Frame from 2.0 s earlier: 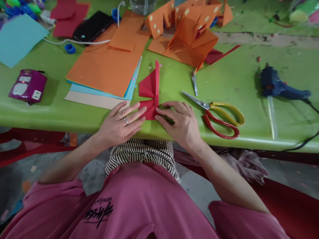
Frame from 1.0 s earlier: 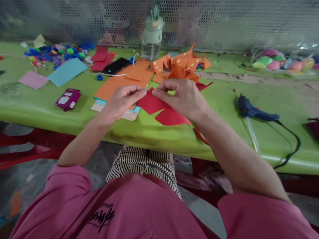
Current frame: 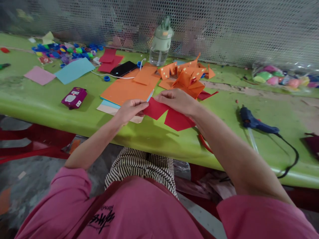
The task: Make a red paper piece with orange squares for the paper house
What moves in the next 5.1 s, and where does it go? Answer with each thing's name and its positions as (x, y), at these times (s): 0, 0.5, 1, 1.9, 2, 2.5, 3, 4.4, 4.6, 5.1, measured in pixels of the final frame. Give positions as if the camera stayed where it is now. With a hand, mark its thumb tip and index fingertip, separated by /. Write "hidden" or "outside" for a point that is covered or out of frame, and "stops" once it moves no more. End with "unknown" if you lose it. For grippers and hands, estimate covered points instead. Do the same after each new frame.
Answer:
red folded paper piece: (168, 113) (165, 115) (163, 115) (162, 120) (160, 121) (160, 123) (160, 120) (155, 128) (158, 121) (163, 109)
left hand: (152, 104)/(150, 107) (152, 102)/(149, 105) (152, 102)/(147, 105) (158, 129)/(162, 127) (157, 132)/(162, 128) (152, 137)/(157, 135) (154, 131)/(152, 132) (150, 139)/(158, 140) (158, 130)/(163, 125) (169, 103)/(168, 102)
right hand: (152, 100)/(157, 106) (154, 106)/(156, 108) (154, 108)/(156, 110) (173, 138)/(166, 142) (171, 138)/(164, 142) (166, 140)/(162, 135) (167, 137)/(166, 133) (161, 145)/(160, 142) (167, 133)/(168, 133) (182, 100)/(177, 106)

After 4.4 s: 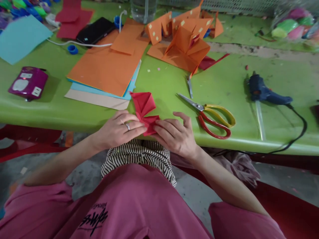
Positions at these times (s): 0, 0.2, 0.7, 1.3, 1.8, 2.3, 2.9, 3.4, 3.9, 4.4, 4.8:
red folded paper piece: (145, 114) (148, 104) (153, 87) (157, 83) (155, 83) (155, 84) (155, 83) (154, 84) (154, 86) (152, 86) (152, 88)
left hand: (139, 128)/(150, 127) (148, 116)/(154, 109) (160, 76)/(159, 75) (168, 73)/(161, 74) (167, 75)/(164, 76) (166, 76)/(165, 77) (166, 75)/(165, 76) (167, 76)/(165, 77) (165, 77)/(164, 78) (162, 79)/(161, 79) (163, 81)/(162, 80)
right hand: (154, 132)/(152, 129) (160, 118)/(160, 118) (177, 68)/(172, 80) (176, 67)/(173, 78) (183, 65)/(175, 80) (181, 68)/(174, 79) (176, 66)/(177, 80) (175, 69)/(172, 77) (168, 82)/(169, 82) (176, 70)/(175, 75) (169, 77)/(174, 81)

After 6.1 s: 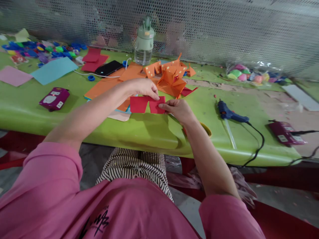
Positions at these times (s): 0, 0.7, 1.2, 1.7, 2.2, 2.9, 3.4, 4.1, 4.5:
red folded paper piece: (148, 104) (148, 108) (149, 104) (151, 96) (154, 90) (161, 81) stops
left hand: (158, 100)/(155, 100) (158, 104)/(156, 104) (157, 97)/(157, 96) (144, 91)/(142, 90) (146, 86)/(143, 90) (116, 68)/(116, 72) (83, 76)/(88, 78) (126, 91)/(125, 93) (137, 83)/(138, 80)
right hand: (157, 104)/(161, 109) (160, 101)/(162, 106) (164, 96)/(166, 103) (165, 90)/(164, 88) (163, 89)/(166, 91) (177, 96)/(175, 92) (153, 123)/(149, 122) (158, 127)/(156, 125) (158, 124)/(154, 124)

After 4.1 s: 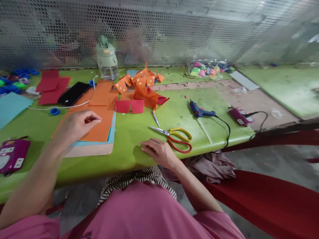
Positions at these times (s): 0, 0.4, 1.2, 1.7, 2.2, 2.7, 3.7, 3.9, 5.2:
small orange paper rectangle: (101, 94) (101, 94) (101, 94) (101, 94) (101, 94) (101, 94) (101, 94) (101, 94) (128, 126)
stack of large orange and blue sheets: (92, 113) (92, 113) (92, 113) (85, 96) (87, 114) stops
left hand: (99, 120)/(99, 121) (109, 106)/(109, 101) (105, 138)/(104, 118) (70, 119)/(71, 111) (104, 134)/(110, 132) (116, 149)/(115, 136) (97, 130)/(96, 130) (104, 139)/(104, 139) (126, 147)/(126, 151)
right hand: (143, 148)/(140, 145) (142, 145)/(139, 144) (142, 146)/(139, 145) (142, 145)/(139, 145) (142, 144)/(139, 144) (142, 145)/(139, 145) (135, 148)/(133, 148) (135, 148)/(133, 148) (139, 149)/(134, 142)

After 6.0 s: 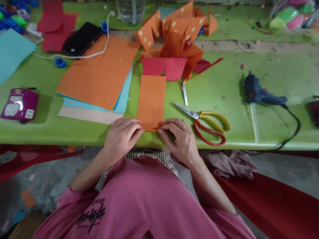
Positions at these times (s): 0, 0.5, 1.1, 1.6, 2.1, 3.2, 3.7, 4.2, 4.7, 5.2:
small orange paper rectangle: (152, 103) (151, 103) (153, 112) (163, 125) (155, 112) (148, 111) (132, 118) (157, 107) stops
left hand: (142, 128)/(140, 130) (140, 127)/(138, 130) (132, 111)/(132, 111) (120, 77)/(117, 83) (123, 97)/(120, 83) (155, 139)/(157, 126) (109, 132)/(116, 129) (156, 136)/(156, 139) (147, 137)/(148, 133) (145, 137)/(150, 136)
right hand: (160, 130)/(159, 130) (160, 129)/(161, 131) (162, 129)/(165, 124) (168, 123)/(169, 123) (162, 114)/(164, 117) (171, 135)/(162, 133) (204, 104)/(197, 89) (166, 141)/(155, 130) (163, 137)/(158, 133) (162, 137)/(158, 135)

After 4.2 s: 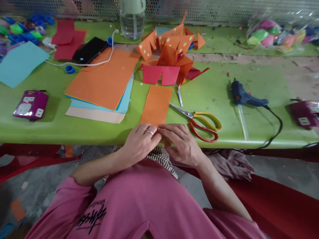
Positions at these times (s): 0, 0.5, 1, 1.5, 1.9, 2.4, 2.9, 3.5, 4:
left hand: (156, 133)/(155, 136) (147, 134)/(148, 131) (146, 134)/(150, 133) (146, 128)/(145, 130) (146, 128)/(144, 129) (146, 128)/(144, 129) (145, 128)/(144, 130) (148, 140)/(161, 132) (151, 143)/(159, 133)
right hand: (165, 138)/(154, 127) (162, 135)/(157, 131) (161, 134)/(157, 133) (162, 129)/(163, 129) (162, 128)/(163, 129) (164, 131)/(164, 132) (164, 132)/(163, 132) (163, 131)/(163, 132) (167, 132)/(168, 132)

